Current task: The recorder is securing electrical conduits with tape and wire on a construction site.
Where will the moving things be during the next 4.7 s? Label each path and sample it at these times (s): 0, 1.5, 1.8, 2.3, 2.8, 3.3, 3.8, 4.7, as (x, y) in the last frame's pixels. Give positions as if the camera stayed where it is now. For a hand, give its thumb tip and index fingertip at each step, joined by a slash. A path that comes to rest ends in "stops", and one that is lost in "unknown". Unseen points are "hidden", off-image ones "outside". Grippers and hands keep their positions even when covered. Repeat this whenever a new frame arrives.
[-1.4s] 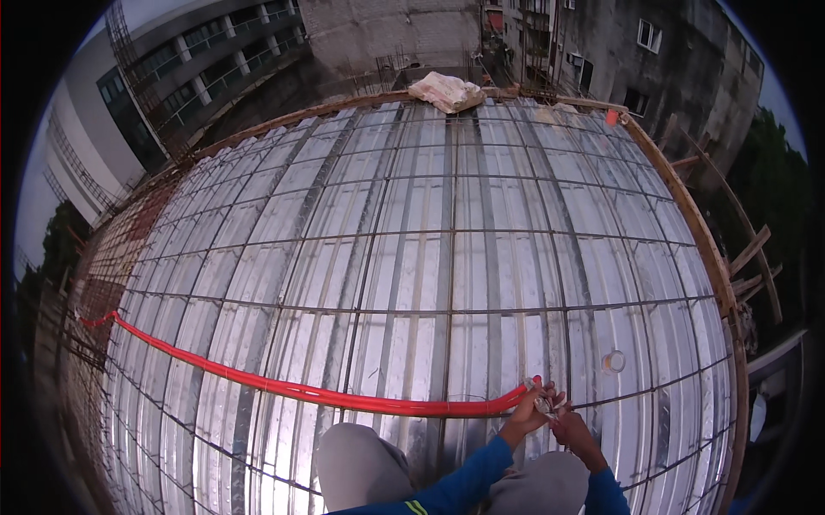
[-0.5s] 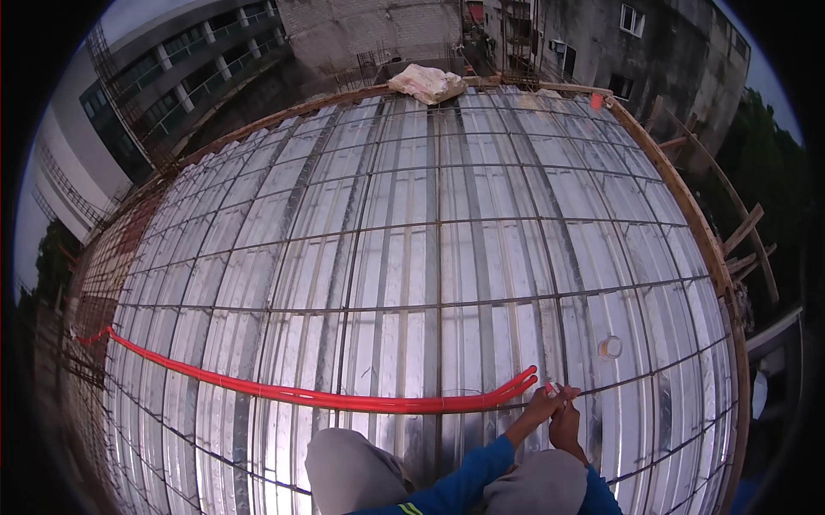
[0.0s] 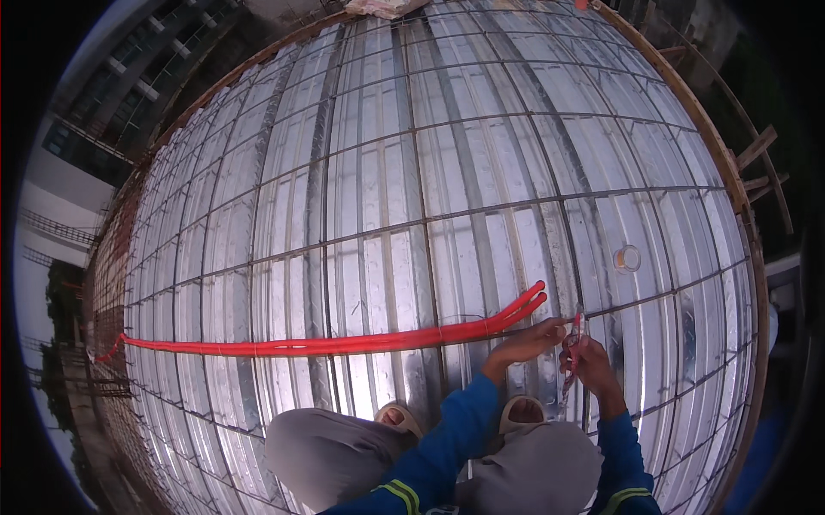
crumpled silver and red foil sealant pouch: (574, 348) (563, 311) (585, 322) (601, 332) (606, 318) (602, 327) stops
left hand: (562, 332)/(564, 320) (535, 312)/(526, 287) (533, 313)/(527, 291) (531, 312)/(527, 293) (515, 309)/(513, 299) (511, 313)/(510, 305) (510, 319)/(513, 312) (522, 329)/(523, 324)
right hand: (588, 333)/(563, 335) (559, 309)/(559, 311) (558, 316)/(562, 306) (553, 314)/(557, 310) (552, 311)/(557, 309) (550, 310)/(558, 312) (551, 302)/(557, 305) (553, 300)/(555, 297)

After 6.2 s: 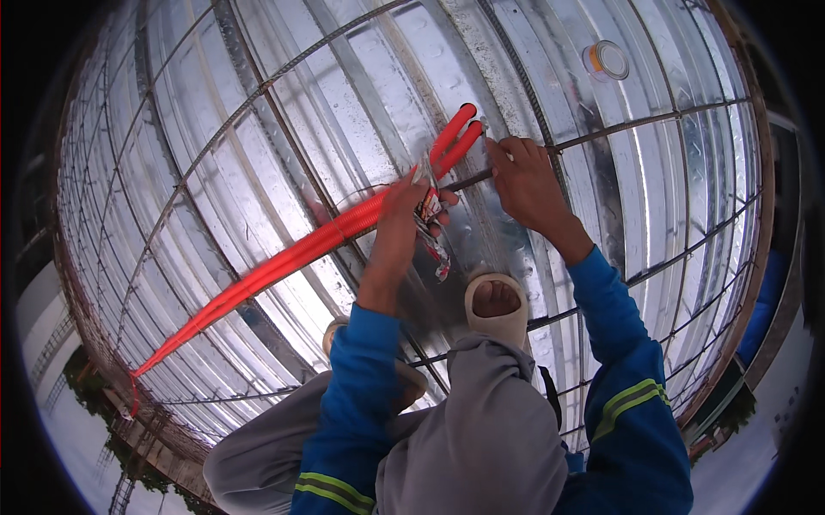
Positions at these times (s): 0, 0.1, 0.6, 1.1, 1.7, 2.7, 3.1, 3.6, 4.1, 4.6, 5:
crumpled silver and red foil sealant pouch: (431, 216) (423, 198) (371, 183) (334, 178) (343, 61) (494, 157) (508, 172) (523, 160) (513, 160) (487, 185) (491, 187)
left hand: (421, 173)/(439, 171) (427, 163)/(441, 151) (391, 178)/(394, 188) (317, 128)/(369, 138) (358, 37)/(375, 71) (496, 150)/(495, 173) (520, 165)/(499, 175) (531, 160)/(515, 168) (515, 160)/(505, 170) (481, 179)/(494, 193) (488, 178)/(497, 191)
right hand: (504, 166)/(494, 140) (524, 166)/(512, 144) (528, 218)/(515, 195) unknown

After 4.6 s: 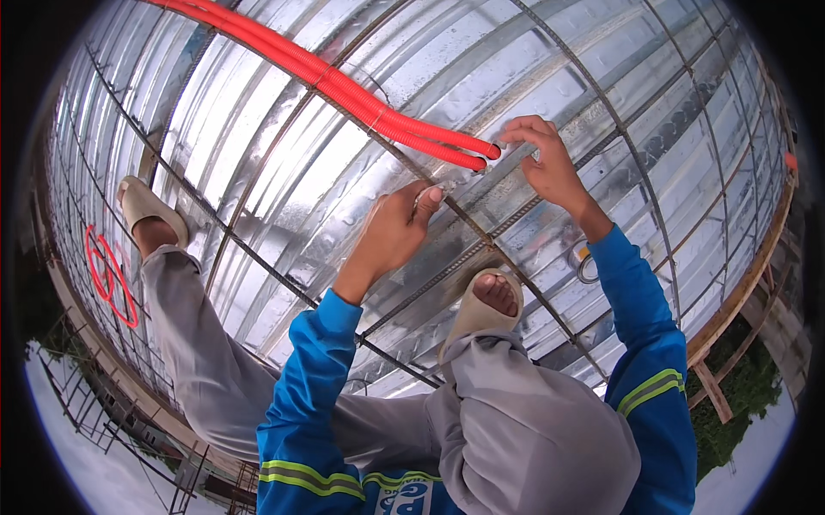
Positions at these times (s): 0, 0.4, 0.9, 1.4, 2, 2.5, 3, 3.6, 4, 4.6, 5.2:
crumpled silver and red foil sealant pouch: (436, 193) (436, 198) (436, 201) (437, 196) (433, 192) (455, 203) (453, 206) (456, 207) (366, 241) (354, 204) (354, 208)
left hand: (442, 185)/(429, 204) (446, 191)/(433, 206) (451, 197)/(439, 201) (448, 194)/(435, 201) (439, 190)/(434, 198) (458, 200)/(466, 205) (464, 202)/(457, 210) (465, 207)/(452, 210) (465, 209)/(443, 214) (457, 198)/(456, 156) (454, 199)/(454, 156)
right hand: (534, 158)/(506, 139) (521, 154)/(494, 135) (535, 162)/(507, 149) (525, 136)/(490, 136) (496, 187)/(500, 152) (511, 209)/(492, 178) (500, 216)/(481, 198) (498, 221)/(480, 201) (494, 224)/(476, 204) (524, 189)/(496, 156) (511, 182)/(486, 151)

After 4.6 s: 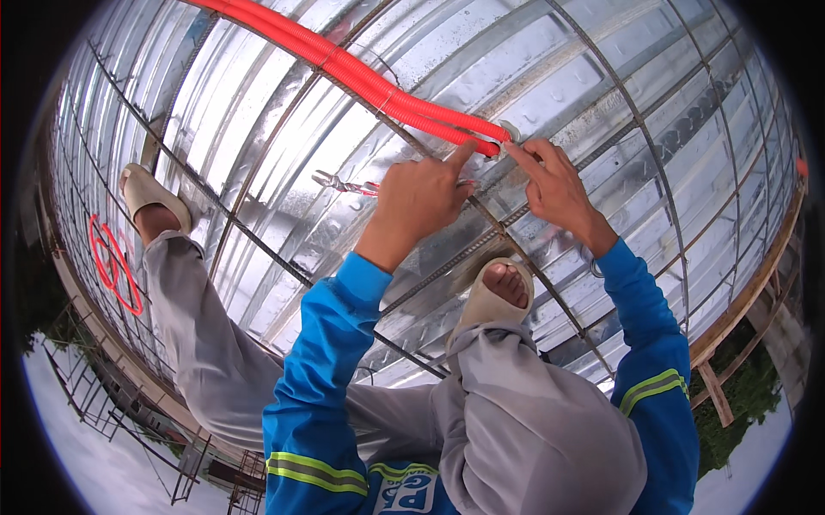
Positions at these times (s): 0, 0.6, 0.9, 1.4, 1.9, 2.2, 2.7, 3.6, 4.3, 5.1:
crumpled silver and red foil sealant pouch: (361, 188) (361, 192) (359, 189) (359, 189) (360, 189) (363, 192) (478, 197) (373, 246) (435, 177) (421, 169)
right hand: (538, 177)/(511, 142) (525, 169)/(500, 136) (530, 169)/(502, 135) (529, 160)/(501, 135) (535, 158)/(500, 134) (545, 171)/(519, 145) (530, 215)/(513, 183) (533, 199)/(514, 164) (538, 174)/(517, 145) (485, 201)/(503, 156)

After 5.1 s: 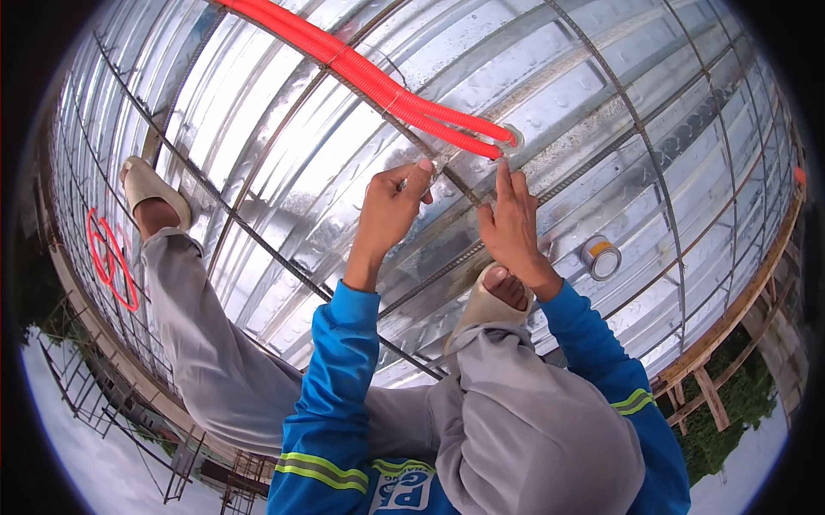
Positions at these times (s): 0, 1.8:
crumpled silver and red foil sealant pouch: (425, 170) (448, 196)
left hand: (429, 158)/(431, 188) (467, 187)/(462, 196)
right hand: (487, 203)/(506, 159) (505, 211)/(494, 173)

